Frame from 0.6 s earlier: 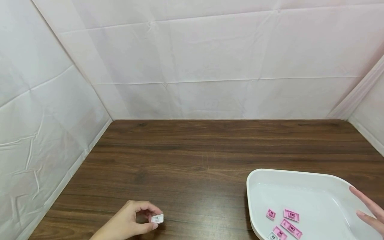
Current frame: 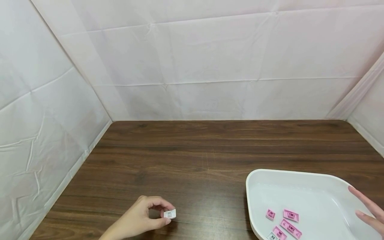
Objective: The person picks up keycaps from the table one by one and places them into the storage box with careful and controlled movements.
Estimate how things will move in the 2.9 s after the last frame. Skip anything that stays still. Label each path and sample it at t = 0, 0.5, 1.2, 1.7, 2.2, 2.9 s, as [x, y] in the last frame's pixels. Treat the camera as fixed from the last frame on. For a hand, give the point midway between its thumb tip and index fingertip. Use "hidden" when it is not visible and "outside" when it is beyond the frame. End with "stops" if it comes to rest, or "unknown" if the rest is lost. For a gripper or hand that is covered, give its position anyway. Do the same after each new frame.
small white printed keycap: [170, 214] [185, 211] [203, 206] [213, 204] [226, 202] [245, 200]
left hand: [174, 213] [189, 210] [206, 204] [216, 203] [228, 201] [245, 199]

